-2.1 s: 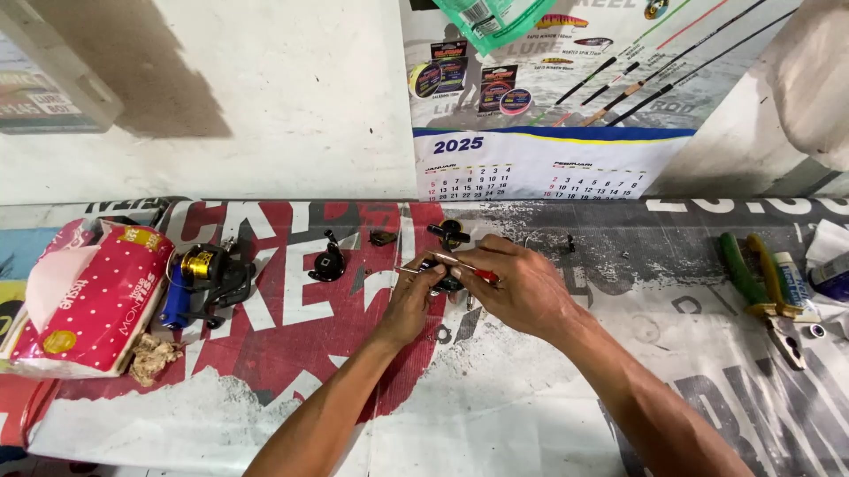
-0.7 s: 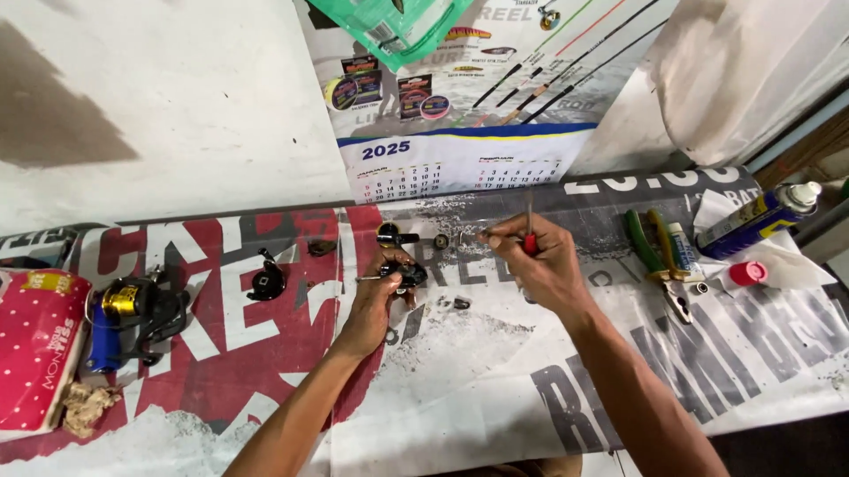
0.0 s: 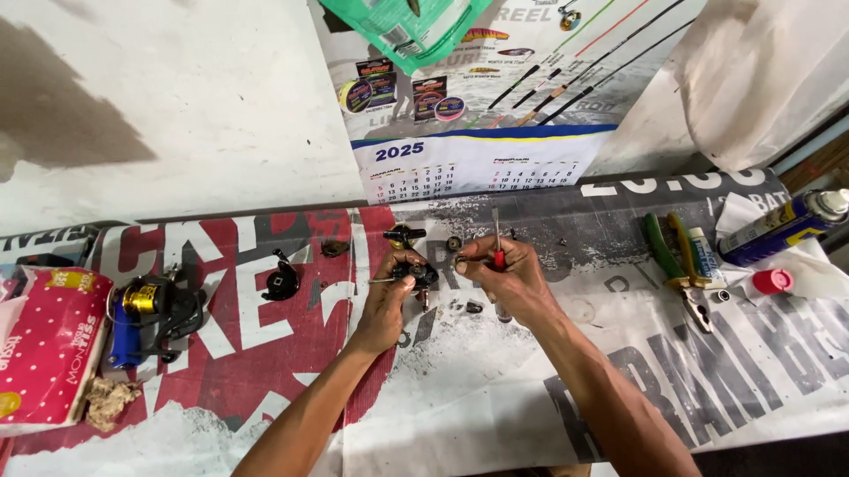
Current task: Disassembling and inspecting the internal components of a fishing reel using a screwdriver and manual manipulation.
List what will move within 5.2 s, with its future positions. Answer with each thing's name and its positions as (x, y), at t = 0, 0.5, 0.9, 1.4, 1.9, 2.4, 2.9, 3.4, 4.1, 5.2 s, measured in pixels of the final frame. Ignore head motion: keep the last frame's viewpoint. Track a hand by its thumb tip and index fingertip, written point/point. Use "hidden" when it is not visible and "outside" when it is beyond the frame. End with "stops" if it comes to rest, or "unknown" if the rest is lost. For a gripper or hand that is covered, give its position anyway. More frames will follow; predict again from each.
black fishing reel body: (417, 273) (404, 268) (409, 268) (462, 273) (427, 250) (331, 245) (305, 248) (307, 248) (324, 251) (334, 258)
screwdriver with red and clear handle: (499, 258) (514, 251) (535, 268) (550, 286) (568, 272) (504, 263) (463, 286) (507, 304) (508, 317) (518, 309)
small metal ball bearing: (460, 266) (472, 249) (490, 255) (512, 262) (532, 269) (471, 269) (432, 295) (474, 313) (479, 324) (476, 325)
left hand: (403, 280)/(414, 269) (397, 272)/(405, 256) (403, 275)/(408, 256) (461, 294)/(463, 273) (422, 263)/(427, 243) (328, 259)/(333, 243) (301, 257)/(307, 237) (298, 254)/(306, 237) (314, 259)/(321, 243) (333, 269)/(337, 250)
right hand: (458, 268)/(466, 255) (478, 254)/(478, 244) (505, 277)/(503, 261) (516, 290)/(514, 279) (541, 273)/(542, 264) (478, 270)/(478, 263) (436, 295)/(431, 290) (481, 312)/(476, 305) (487, 324)/(481, 318) (500, 313)/(495, 296)

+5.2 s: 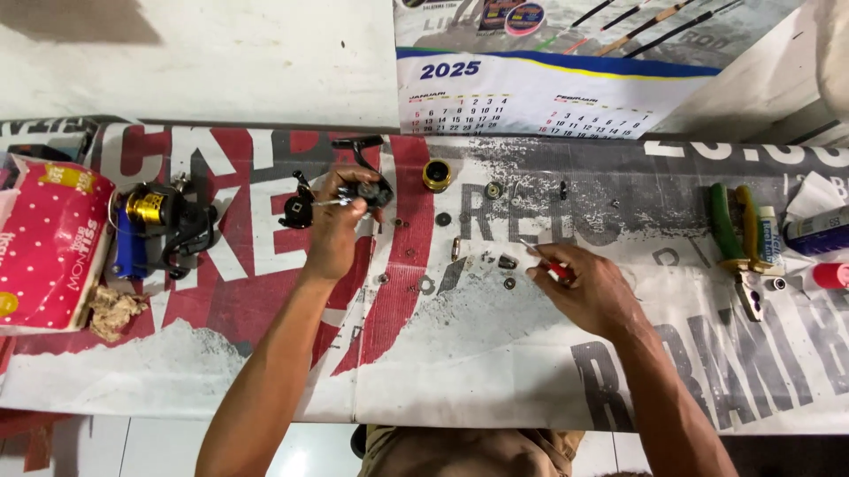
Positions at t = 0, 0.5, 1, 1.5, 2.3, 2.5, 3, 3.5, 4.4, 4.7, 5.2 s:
black fishing reel body: (370, 191) (442, 222) (533, 233) (576, 248) stops
screwdriver with red and clear handle: (560, 272) (584, 263) (603, 269) (624, 283) (635, 298) stops
small metal ball bearing: (509, 282) (509, 282) (509, 282) hidden hidden hidden (508, 281) (485, 268) (457, 235) (459, 237) (452, 243)
small metal ball bearing: (382, 278) (382, 278) (382, 278) (382, 278) (382, 278) (382, 278) (381, 277) (380, 260) (446, 235) (447, 233) hidden
left hand: (366, 203)/(370, 182) (429, 243)/(429, 203) (523, 249)/(531, 222) (566, 259)/(566, 238) (497, 247)/(506, 228) (384, 258)/(391, 238) (381, 292)/(386, 272) (394, 274)/(397, 258) (450, 239)/(453, 219) (445, 235)/(453, 219) (435, 239)/(446, 223)
right hand: (540, 274)/(535, 254) (569, 265)/(562, 242) (594, 273)/(588, 245) (617, 290)/(613, 257) (515, 293)/(511, 278) (515, 290)/(508, 279) (513, 286)/(507, 279) (491, 273)/(484, 264) (463, 242)/(462, 228) (464, 239)/(462, 223) (451, 250)/(451, 242)

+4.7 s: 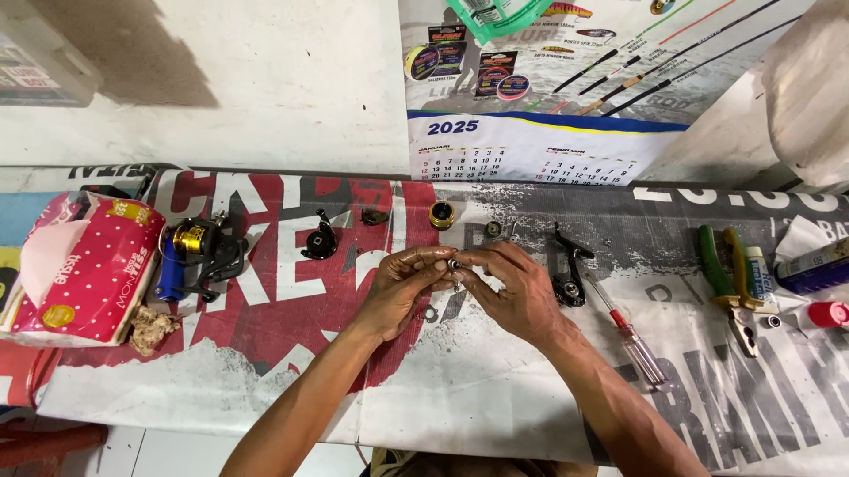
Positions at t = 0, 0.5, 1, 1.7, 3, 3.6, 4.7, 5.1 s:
small metal ball bearing: (454, 265) (445, 269) (452, 273) (461, 278) (492, 319) (502, 306) (491, 285) (487, 273)
slim metal pinion gear: (458, 281) (458, 281) (458, 281) (458, 281) (458, 281) (458, 277) (459, 272) (474, 273)
left hand: (445, 266)/(452, 252) (436, 271)/(446, 256) (433, 274)/(443, 262) (428, 274)/(444, 259) (393, 309)/(398, 304) (464, 286)/(455, 280) (453, 281)/(453, 273) (472, 277)/(476, 269)
right hand: (458, 267)/(455, 252) (445, 274)/(445, 267) (439, 276)/(434, 271) (469, 285)/(462, 273) (498, 322)/(492, 316) (504, 308)/(500, 303) (493, 293)/(493, 281) (489, 278)/(486, 265)

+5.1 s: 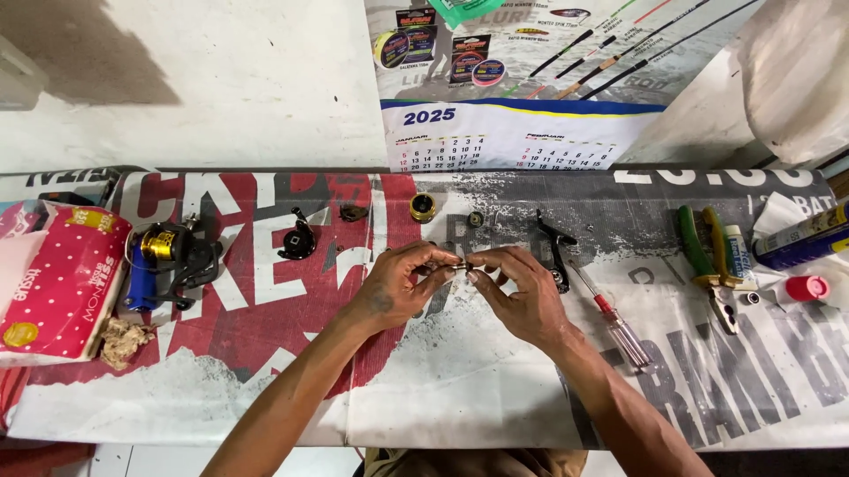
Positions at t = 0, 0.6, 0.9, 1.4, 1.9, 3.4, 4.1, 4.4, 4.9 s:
small metal ball bearing: (468, 266) (463, 270) (464, 270) (456, 271) (450, 275) (452, 264) (452, 269) (450, 268) (447, 264)
slim metal pinion gear: (455, 266) (453, 268) (453, 272) (447, 273) (440, 276) (440, 266) (442, 270) (442, 270) (436, 266)
left hand: (453, 270)/(457, 262) (453, 270)/(460, 247) (451, 271)/(462, 257) (446, 271)/(460, 265) (439, 276)/(458, 272) (437, 267)/(445, 260) (436, 274)/(438, 273) (438, 273)/(446, 267) (433, 269)/(436, 260)
right hand: (470, 271)/(467, 258) (469, 274)/(466, 259) (469, 275)/(464, 262) (456, 274)/(456, 261) (452, 275)/(444, 265) (455, 269)/(452, 252) (457, 270)/(450, 257) (455, 270)/(448, 256) (449, 267)/(444, 253)

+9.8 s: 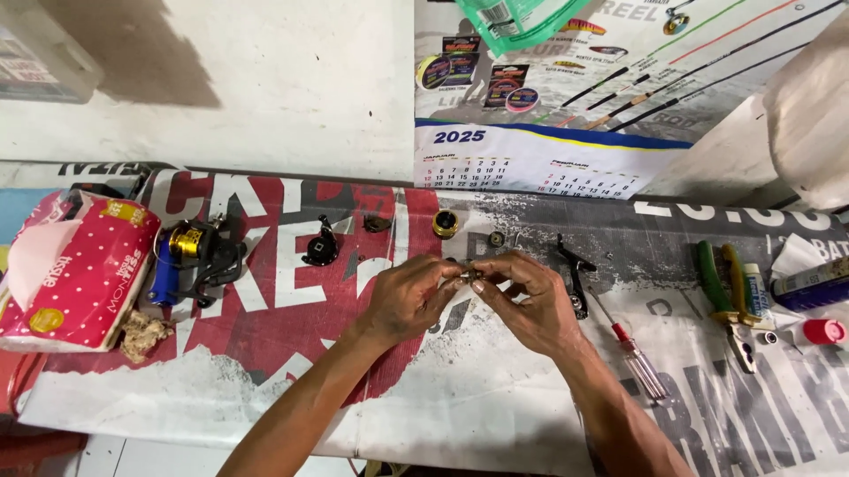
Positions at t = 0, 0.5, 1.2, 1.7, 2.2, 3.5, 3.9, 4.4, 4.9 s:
small metal ball bearing: (474, 274) (476, 279) (478, 279) (486, 339) hidden hidden hidden (481, 348) (481, 348)
slim metal pinion gear: (464, 274) (467, 279) (467, 279) (399, 218) (395, 215) (402, 219) (397, 217) (412, 234) (409, 232)
left hand: (457, 280)/(458, 276) (461, 280)/(460, 276) (459, 279)/(462, 276) (400, 231)/(398, 223) (398, 226)/(395, 223) (403, 229)/(409, 230) (394, 224)/(400, 236) (414, 240)/(416, 242) (402, 236)/(411, 257)
right hand: (476, 281)/(473, 266) (478, 281)/(474, 267) (484, 287)/(479, 270) (487, 348)/(485, 333) (402, 324)/(397, 313) (401, 320)/(396, 317) (393, 322)/(393, 319) (425, 229)/(416, 225) (420, 225)/(408, 228)

